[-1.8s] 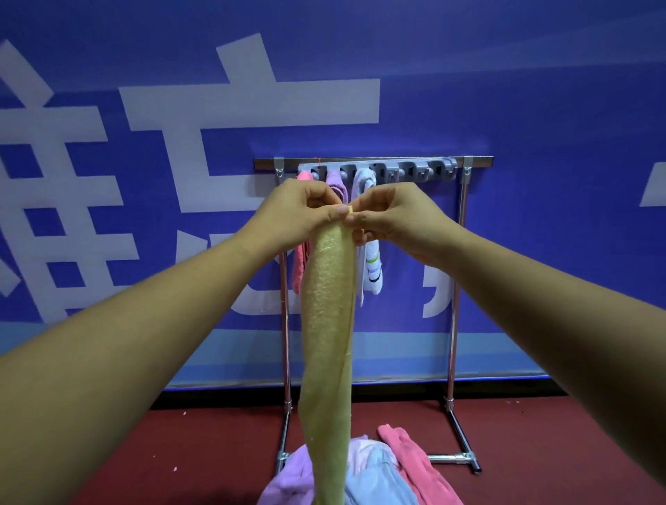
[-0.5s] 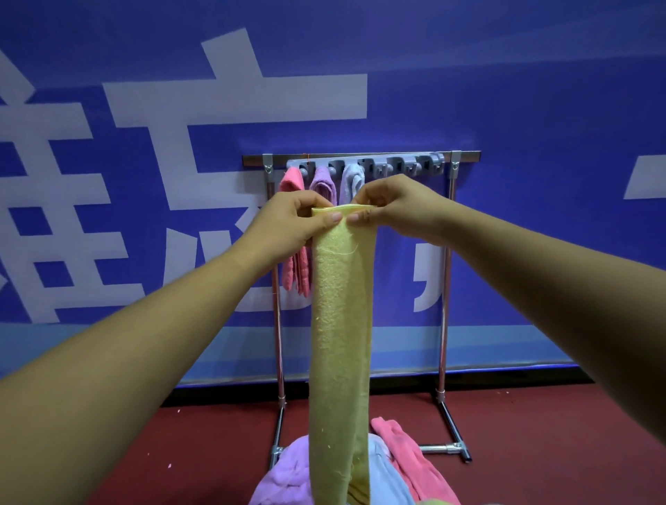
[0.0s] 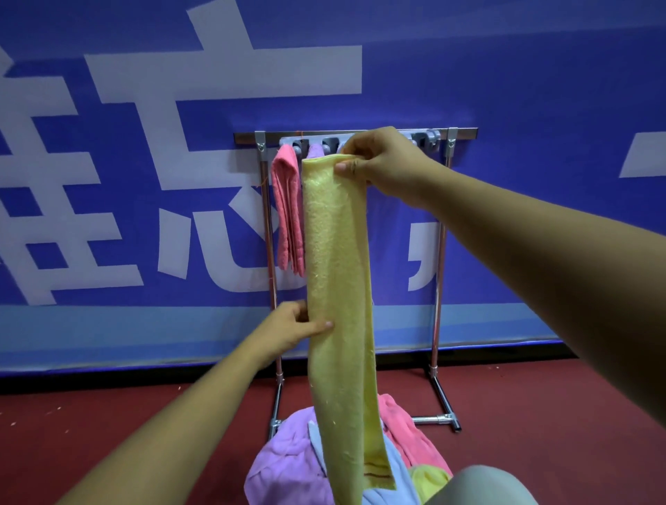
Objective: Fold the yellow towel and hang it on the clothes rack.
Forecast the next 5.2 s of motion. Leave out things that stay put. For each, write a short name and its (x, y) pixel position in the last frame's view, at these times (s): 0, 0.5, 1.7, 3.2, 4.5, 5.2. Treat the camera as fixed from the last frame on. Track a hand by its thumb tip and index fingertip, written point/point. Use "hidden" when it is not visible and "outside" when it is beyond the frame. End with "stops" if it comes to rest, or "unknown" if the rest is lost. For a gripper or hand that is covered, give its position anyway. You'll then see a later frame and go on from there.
yellow towel with red stripes: (339, 325) (322, 323) (340, 282) (417, 174) (380, 183) (378, 195)
left hand: (330, 326)/(332, 313) (319, 325)/(315, 321) (319, 283)/(326, 283) (409, 169)/(402, 176) (367, 147)/(368, 139) (367, 142)/(372, 142)
right hand: (336, 166)/(336, 168) (388, 182)/(392, 189) (372, 264)/(377, 264) (431, 148)/(432, 152) (387, 133)/(383, 132) (396, 149)/(395, 152)

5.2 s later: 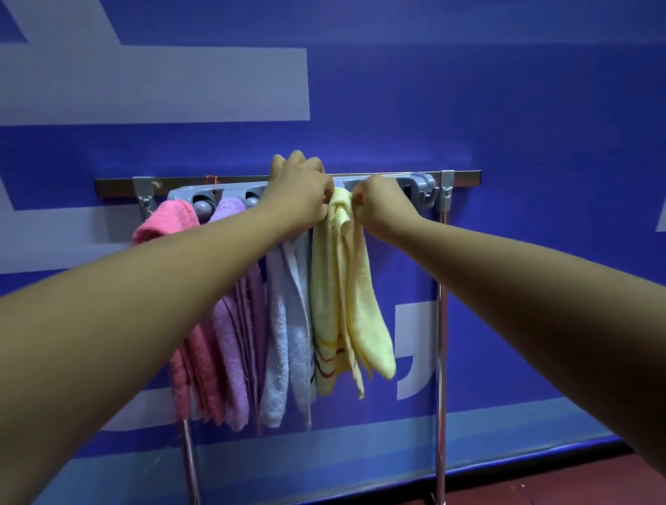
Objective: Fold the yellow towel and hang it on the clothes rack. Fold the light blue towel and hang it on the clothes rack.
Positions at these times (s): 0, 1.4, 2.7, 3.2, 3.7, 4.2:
yellow towel with red stripes: (343, 286) (318, 391) stops
left hand: (321, 193)/(329, 193) outside outside outside outside outside
right hand: (370, 203)/(368, 210) outside outside outside outside outside

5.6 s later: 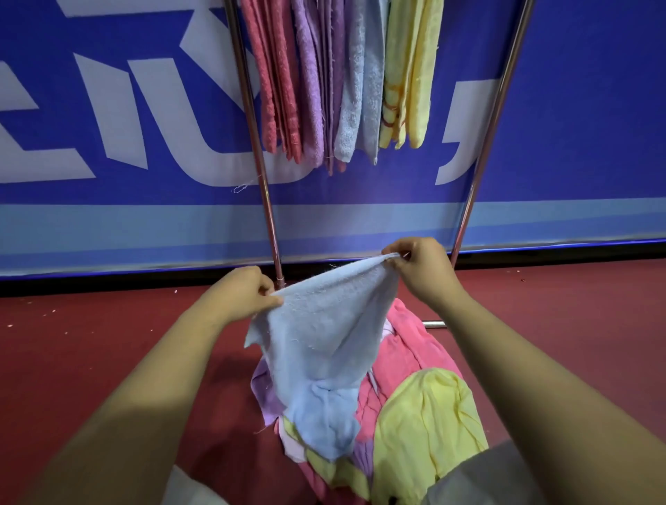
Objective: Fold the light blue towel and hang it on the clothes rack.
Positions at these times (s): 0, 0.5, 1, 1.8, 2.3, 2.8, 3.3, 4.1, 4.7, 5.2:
light blue towel: (323, 349) (350, 371) (326, 361) (331, 346) (326, 364) (323, 357) (316, 362) (321, 350) (314, 185) (300, 220)
left hand: (278, 302)/(263, 305) (292, 301)/(297, 298) (330, 290)/(331, 291) (308, 277)/(320, 268) (314, 276)/(313, 277) (295, 257)/(289, 271) (294, 265)/(289, 276) (269, 254)/(270, 255) outside outside
right hand: (393, 259)/(383, 256) (382, 270)/(378, 264) (352, 280)/(354, 279) (402, 248)/(390, 243) (328, 276)/(332, 279) (342, 271)/(351, 280) (329, 281)/(332, 285) (374, 235)/(366, 239) outside outside

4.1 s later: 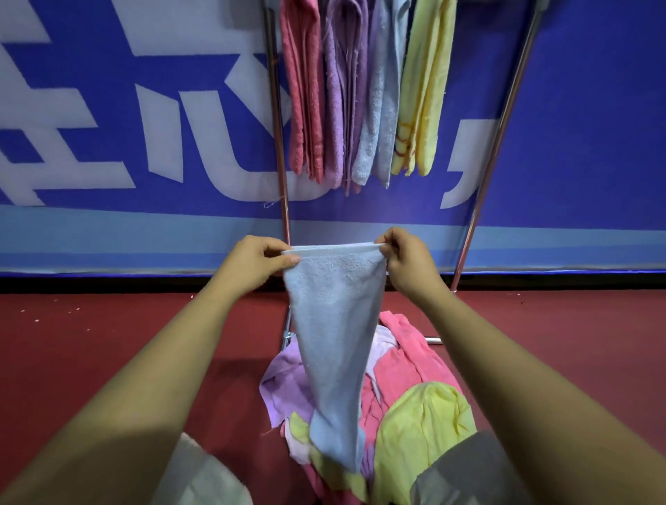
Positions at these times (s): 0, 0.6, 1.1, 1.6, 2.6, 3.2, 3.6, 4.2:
light blue towel: (336, 344) (346, 204) (334, 228) (365, 228) (341, 239) (346, 241) (360, 252) (364, 235)
left hand: (296, 260)/(297, 260) (278, 6)/(276, 19) outside outside outside (380, 19)/(356, 51) (347, 69)/(335, 86) outside
right hand: (385, 248)/(378, 251) (431, 9)/(426, 9) outside outside (371, 18)/(371, 3) (381, 26)/(382, 26) (408, 57)/(410, 59) (412, 32)/(402, 39)

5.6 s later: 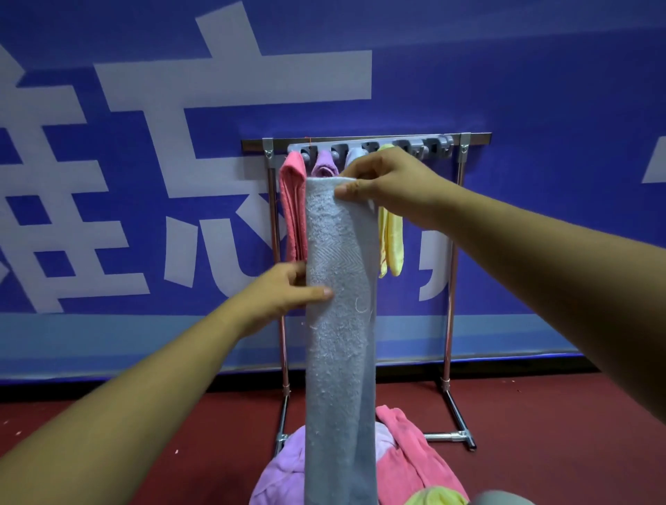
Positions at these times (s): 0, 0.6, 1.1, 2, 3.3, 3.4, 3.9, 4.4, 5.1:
light blue towel: (341, 338) (342, 317) (345, 311) (410, 242) (455, 144) (447, 147) (431, 170) (436, 179) (431, 181)
left hand: (330, 293)/(335, 277) (321, 315)/(327, 304) (346, 257)/(362, 247) (379, 218)/(393, 218) (416, 141)/(416, 143) (410, 141)/(410, 142) (406, 144)/(404, 145) (409, 150)/(407, 145) (412, 160)/(412, 158)
right hand: (336, 192)/(338, 195) (421, 203)/(427, 214) (345, 236)/(327, 258) (391, 226)/(396, 232) (443, 138)/(449, 144) (436, 136)/(445, 142) (437, 140)/(438, 146) (442, 142)/(436, 147) (427, 170)/(420, 163)

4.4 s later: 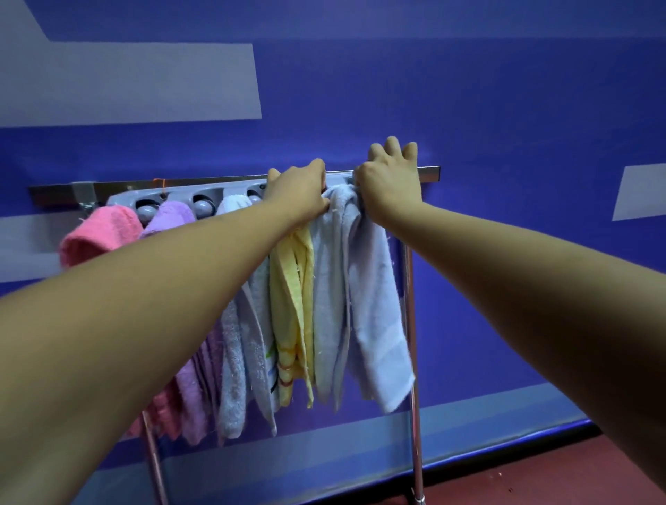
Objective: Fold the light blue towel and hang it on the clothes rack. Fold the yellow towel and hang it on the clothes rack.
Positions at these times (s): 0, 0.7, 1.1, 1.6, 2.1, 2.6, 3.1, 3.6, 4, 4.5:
light blue towel: (356, 292) (341, 305) outside stops
left hand: (325, 193)/(321, 186) (329, 211)/(330, 207) (284, 357)/(291, 343) outside outside outside outside outside outside outside
right hand: (375, 181)/(367, 188) (356, 227)/(344, 215) (347, 329)/(356, 315) outside outside outside outside outside outside outside

